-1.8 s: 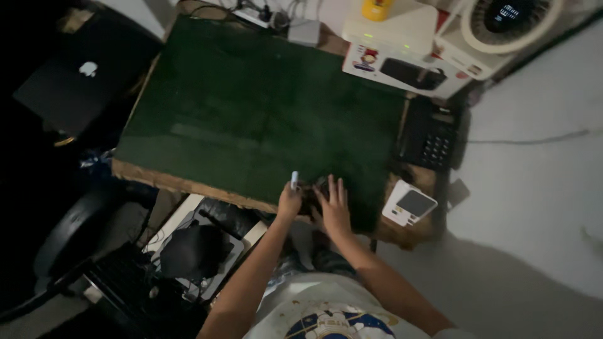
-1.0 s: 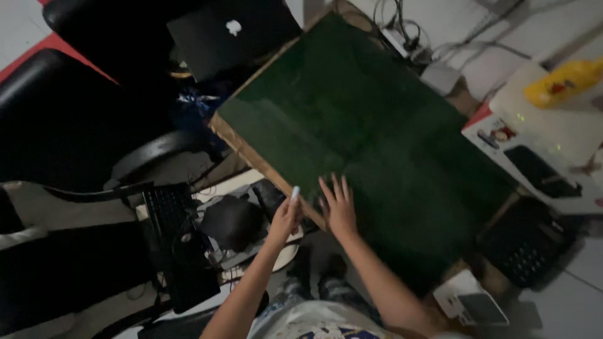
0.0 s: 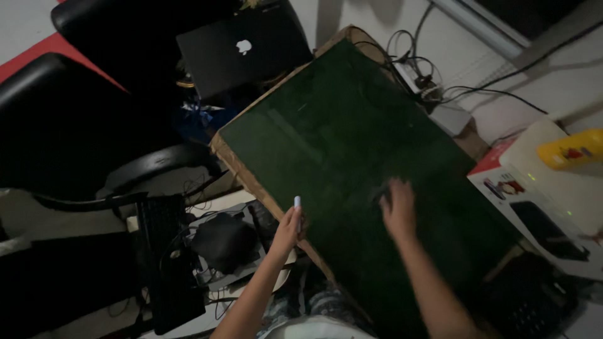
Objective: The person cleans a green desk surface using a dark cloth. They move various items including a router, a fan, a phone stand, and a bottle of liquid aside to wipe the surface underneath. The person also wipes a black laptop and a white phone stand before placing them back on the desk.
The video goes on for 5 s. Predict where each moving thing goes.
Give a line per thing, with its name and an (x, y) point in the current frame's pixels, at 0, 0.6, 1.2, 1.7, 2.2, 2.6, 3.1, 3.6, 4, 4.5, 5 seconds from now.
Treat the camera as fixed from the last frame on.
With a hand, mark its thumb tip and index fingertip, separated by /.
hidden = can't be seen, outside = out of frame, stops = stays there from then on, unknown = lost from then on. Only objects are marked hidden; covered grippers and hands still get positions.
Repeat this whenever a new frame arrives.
dark cloth: (385, 194) (332, 218) (379, 94) (303, 132) (270, 201) (339, 258) (387, 306) (399, 314) (401, 296) stops
small white brush and ring tool: (298, 205) (273, 211) (250, 228) (259, 219) (249, 237) (254, 245) (345, 249) (353, 260) (372, 266) (389, 282) (387, 265)
left hand: (299, 207)/(302, 217) (274, 212)/(281, 220) (252, 229)/(259, 238) (259, 219)/(267, 228) (251, 241)/(259, 248) (254, 251)/(259, 263) (348, 255)/(351, 263) (356, 266)/(360, 270) (377, 275)/(379, 275) (383, 287)/(387, 280) (360, 291)/(350, 264)
right hand: (384, 201)/(391, 182) (335, 223)/(331, 202) (374, 94)/(388, 84) (300, 138)/(301, 122) (272, 208)/(262, 192) (337, 267)/(332, 252) (413, 299)/(405, 284) (396, 317)/(403, 293) (420, 305)/(429, 285) (494, 329)/(444, 292) (357, 268)/(327, 258)

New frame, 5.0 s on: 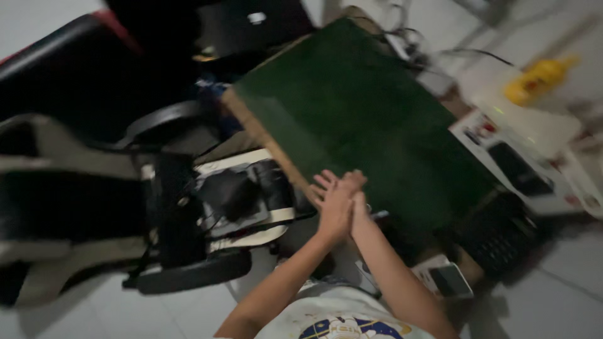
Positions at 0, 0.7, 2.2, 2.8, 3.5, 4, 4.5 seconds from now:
gray laptop stand: (236, 218) (236, 218) (245, 202) (244, 203) (250, 202) stops
black mouse pad: (229, 195) (229, 195) (229, 195) (229, 195) (229, 195) (238, 168) (228, 161)
left hand: (355, 199)/(347, 178) (200, 190)/(193, 177) (161, 219)/(163, 218) (197, 211)/(197, 208) (222, 202)/(206, 194) (231, 184)/(229, 164) (207, 162)/(205, 163)
right hand: (353, 179)/(327, 174) (202, 157)/(196, 161) (254, 204)/(263, 196) (259, 194)/(259, 183) (263, 197)/(266, 194) (258, 190)/(266, 177) (255, 188)/(269, 185)

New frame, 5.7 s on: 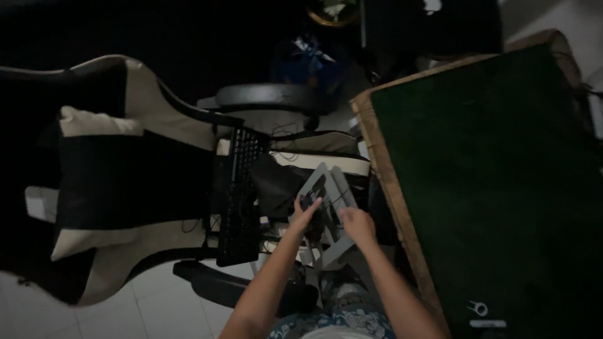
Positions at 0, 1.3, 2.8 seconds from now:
gray laptop stand: (328, 217) (350, 260) (346, 296)
black wired mouse: (307, 202) (264, 196) hidden
left hand: (321, 200)/(298, 194) (259, 181)/(265, 185) (320, 281)/(325, 265)
right hand: (341, 210)/(344, 212) (379, 245)/(384, 255) outside

